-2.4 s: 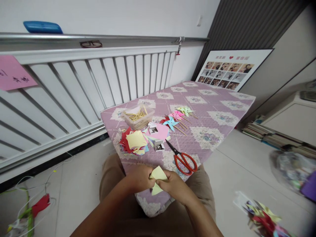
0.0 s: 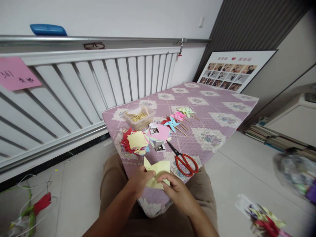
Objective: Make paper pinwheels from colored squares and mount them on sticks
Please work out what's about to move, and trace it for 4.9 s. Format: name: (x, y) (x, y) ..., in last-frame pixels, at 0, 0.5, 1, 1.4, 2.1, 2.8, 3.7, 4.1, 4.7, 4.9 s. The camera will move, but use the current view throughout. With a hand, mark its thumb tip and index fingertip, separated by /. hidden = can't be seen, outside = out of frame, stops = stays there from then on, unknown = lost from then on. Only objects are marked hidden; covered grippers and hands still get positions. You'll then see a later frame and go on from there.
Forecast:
right hand: (161, 183)/(157, 183) (160, 182)/(160, 186) (159, 176)/(163, 182) (161, 175)/(164, 181) (160, 174)/(163, 179) (167, 169)/(168, 172) (163, 178)/(157, 175) (162, 178)/(155, 175) (160, 178)/(155, 175) (159, 178)/(154, 175)

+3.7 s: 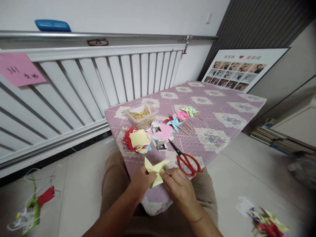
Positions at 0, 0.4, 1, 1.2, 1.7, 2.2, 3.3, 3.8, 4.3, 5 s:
yellow paper pinwheel: (157, 172) (156, 172) (155, 171) (154, 170) (153, 170) (150, 161) (150, 156) stops
left hand: (160, 174)/(159, 172) (159, 174)/(159, 172) (158, 171)/(158, 171) (158, 170)/(158, 171) (159, 172)/(160, 171) (150, 161)/(150, 161) (150, 158)/(152, 156) unknown
right hand: (165, 177)/(159, 174) (164, 178)/(157, 174) (162, 177)/(156, 174) (161, 177)/(156, 174) (160, 178)/(156, 173) (172, 162)/(169, 160) (162, 147)/(160, 147) (159, 149)/(160, 146) stops

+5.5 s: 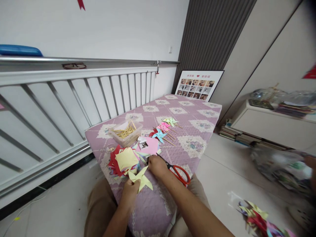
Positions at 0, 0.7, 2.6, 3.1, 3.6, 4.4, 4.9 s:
right hand: (149, 161)/(149, 163) (154, 171)/(155, 175) (148, 182)/(148, 185) (144, 184)/(141, 188) stops

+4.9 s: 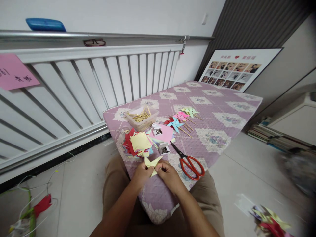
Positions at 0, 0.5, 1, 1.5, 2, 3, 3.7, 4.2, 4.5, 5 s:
right hand: (156, 168)/(156, 171) (156, 166)/(160, 164) (156, 167)/(157, 170) (157, 167)/(159, 172) (156, 169)/(159, 172) stops

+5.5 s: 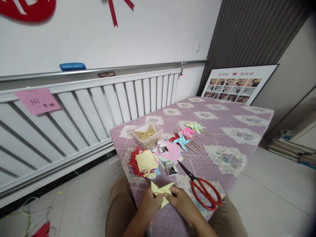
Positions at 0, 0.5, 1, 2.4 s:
right hand: (162, 194)/(164, 198) (163, 194)/(161, 194) (162, 192)/(166, 198) (175, 186)/(174, 192)

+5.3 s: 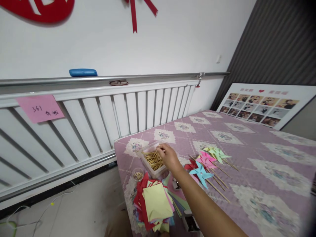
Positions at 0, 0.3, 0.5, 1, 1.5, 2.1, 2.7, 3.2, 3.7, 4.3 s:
wooden stick: (159, 151) (200, 227) outside outside outside outside outside outside outside outside
right hand: (158, 149)/(156, 151) (190, 187)/(187, 196) (198, 233)/(190, 230) outside outside outside outside outside outside outside

